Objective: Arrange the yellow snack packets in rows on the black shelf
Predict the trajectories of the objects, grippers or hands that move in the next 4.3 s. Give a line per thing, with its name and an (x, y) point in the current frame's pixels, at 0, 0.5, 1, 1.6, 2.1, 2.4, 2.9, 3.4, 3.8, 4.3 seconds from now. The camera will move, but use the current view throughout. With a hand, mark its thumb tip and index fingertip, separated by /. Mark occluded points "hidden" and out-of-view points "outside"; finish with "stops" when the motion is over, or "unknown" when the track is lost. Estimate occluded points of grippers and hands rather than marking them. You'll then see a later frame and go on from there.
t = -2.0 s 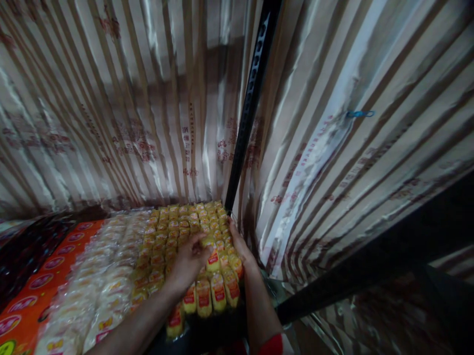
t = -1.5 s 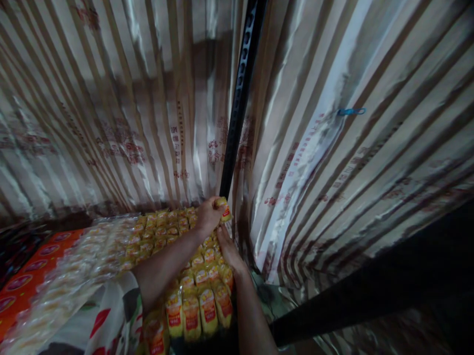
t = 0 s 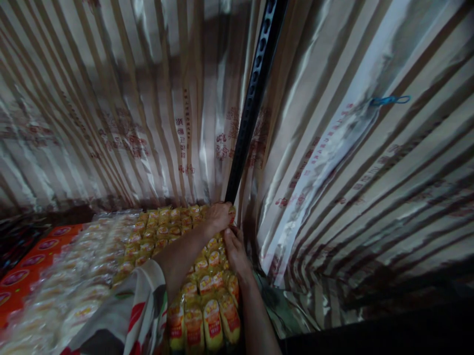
left hand: (233, 213)/(232, 209) (231, 213)/(230, 207) (230, 218)/(230, 215) (229, 218)/(230, 208) (226, 218)/(228, 215) (227, 218)/(228, 212) (228, 218)/(228, 212) (229, 213)/(230, 208) (230, 248)/(236, 244) outside
right hand: (227, 230)/(221, 225) (237, 229)/(226, 224) (240, 232)/(227, 224) (241, 232)/(229, 223) (240, 231)/(228, 222) (244, 231)/(231, 220) (254, 234)/(241, 218) (265, 235)/(248, 218) (252, 244)/(248, 232) outside/(199, 339)

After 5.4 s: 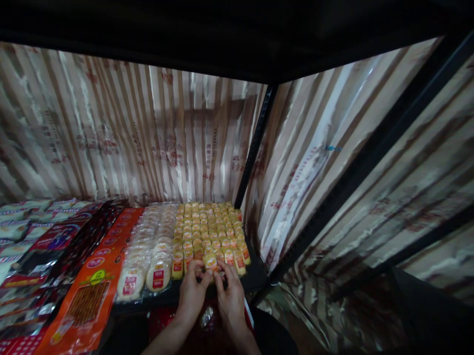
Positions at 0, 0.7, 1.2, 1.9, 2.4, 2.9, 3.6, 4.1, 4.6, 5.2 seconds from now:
yellow snack packet: (210, 260) (235, 219) (245, 212) (242, 215) hidden hidden (240, 217) stops
left hand: (209, 269)/(204, 268) (233, 221)/(232, 214) (244, 213)/(244, 208) (241, 218)/(245, 216) (241, 214)/(244, 215) (241, 215)/(242, 214) (221, 281)/(228, 271) (218, 292)/(222, 273) (226, 284)/(232, 270) (235, 254)/(231, 242)
right hand: (218, 273)/(216, 263) (244, 246)/(246, 238) (241, 248)/(242, 238) (242, 248)/(242, 239) (242, 249)/(242, 240) (242, 250)/(244, 239) (242, 257)/(241, 250) (228, 273)/(230, 261) (238, 271)/(245, 262) (237, 269)/(241, 257)

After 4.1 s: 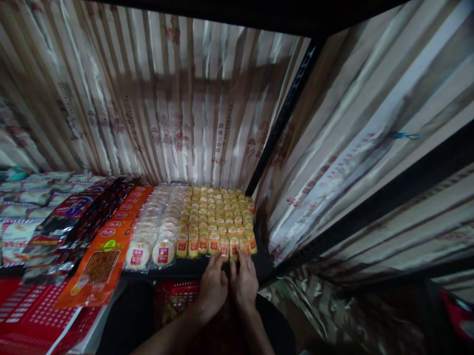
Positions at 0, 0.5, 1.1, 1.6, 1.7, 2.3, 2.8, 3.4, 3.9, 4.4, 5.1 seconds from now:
yellow snack packet: (234, 248) (234, 248) (241, 241) (250, 211) (254, 208) (257, 209) hidden hidden (254, 211) (254, 211) hidden
yellow snack packet: (244, 247) (244, 247) (244, 247) (244, 247) (244, 247) (244, 247) (244, 247) (244, 247) (244, 247) (240, 246) (250, 216)
left hand: (221, 276)/(227, 258) (230, 269)/(237, 257) (242, 242)/(239, 230) (249, 210)/(248, 202) (253, 208)/(253, 200) (258, 210)/(258, 206) (253, 207)/(254, 208) (256, 211)/(257, 210) (235, 240)/(236, 237) (235, 240)/(238, 239) (244, 210)/(244, 206)
right hand: (233, 260)/(236, 248) (244, 259)/(252, 251) (243, 257)/(249, 246) (250, 240)/(253, 230) (249, 240)/(252, 230) (250, 240)/(252, 230) (249, 240)/(252, 231) (252, 242)/(256, 232) (240, 252)/(244, 243) (238, 255)/(245, 245) (257, 240)/(258, 233)

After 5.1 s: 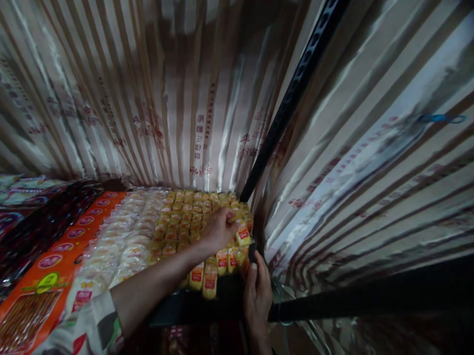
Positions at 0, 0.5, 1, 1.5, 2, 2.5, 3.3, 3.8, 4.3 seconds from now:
yellow snack packet: (242, 235) (254, 228) (252, 233) (249, 237) (249, 237) (249, 237) hidden hidden hidden
yellow snack packet: (210, 281) (210, 281) (210, 281) (203, 280) (195, 279) (214, 274) (256, 239) (253, 241) (250, 242)
left hand: (236, 225)/(235, 218) (254, 228)/(256, 225) (251, 231)/(254, 229) (237, 244)/(240, 242) (197, 311)/(210, 291) (211, 269)/(212, 254) (255, 241)/(257, 236) unknown
right hand: (252, 266)/(254, 253) (240, 266)/(243, 251) (246, 263)/(250, 251) (243, 272)/(246, 261) (207, 281)/(217, 269) (224, 285)/(225, 265) (236, 272)/(241, 257) (246, 264)/(251, 248) (247, 266)/(249, 250)

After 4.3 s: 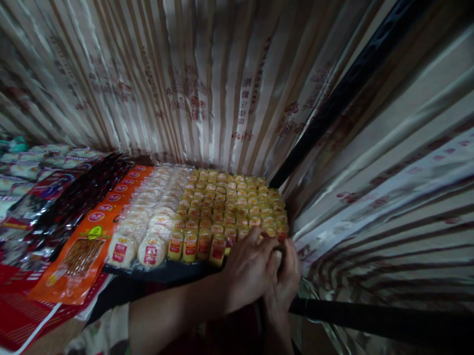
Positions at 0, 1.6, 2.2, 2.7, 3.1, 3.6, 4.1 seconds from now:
yellow snack packet: hidden (257, 235) (286, 243) (289, 238) (286, 245) stops
yellow snack packet: hidden hidden hidden hidden (263, 258) (262, 258) (279, 253)
left hand: (270, 253)/(279, 249) (250, 226)/(250, 217) (284, 241)/(286, 235) (284, 243)/(292, 243) (255, 269)/(267, 262) (250, 274)/(257, 257) (269, 263)/(277, 247)
right hand: (276, 256)/(279, 241) (263, 262)/(270, 248) (283, 267)/(284, 257) (278, 264)/(283, 250) (281, 267)/(285, 254) (259, 266)/(270, 254) (270, 261)/(285, 260)

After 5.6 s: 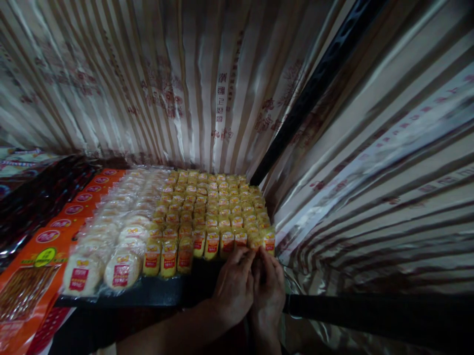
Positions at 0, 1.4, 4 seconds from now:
yellow snack packet: (185, 256) (185, 256) (182, 247)
left hand: (251, 271)/(258, 251) (171, 299)/(183, 272) (186, 265)/(197, 254)
right hand: (258, 264)/(261, 248) (190, 267)/(196, 253) (187, 280)/(185, 263)

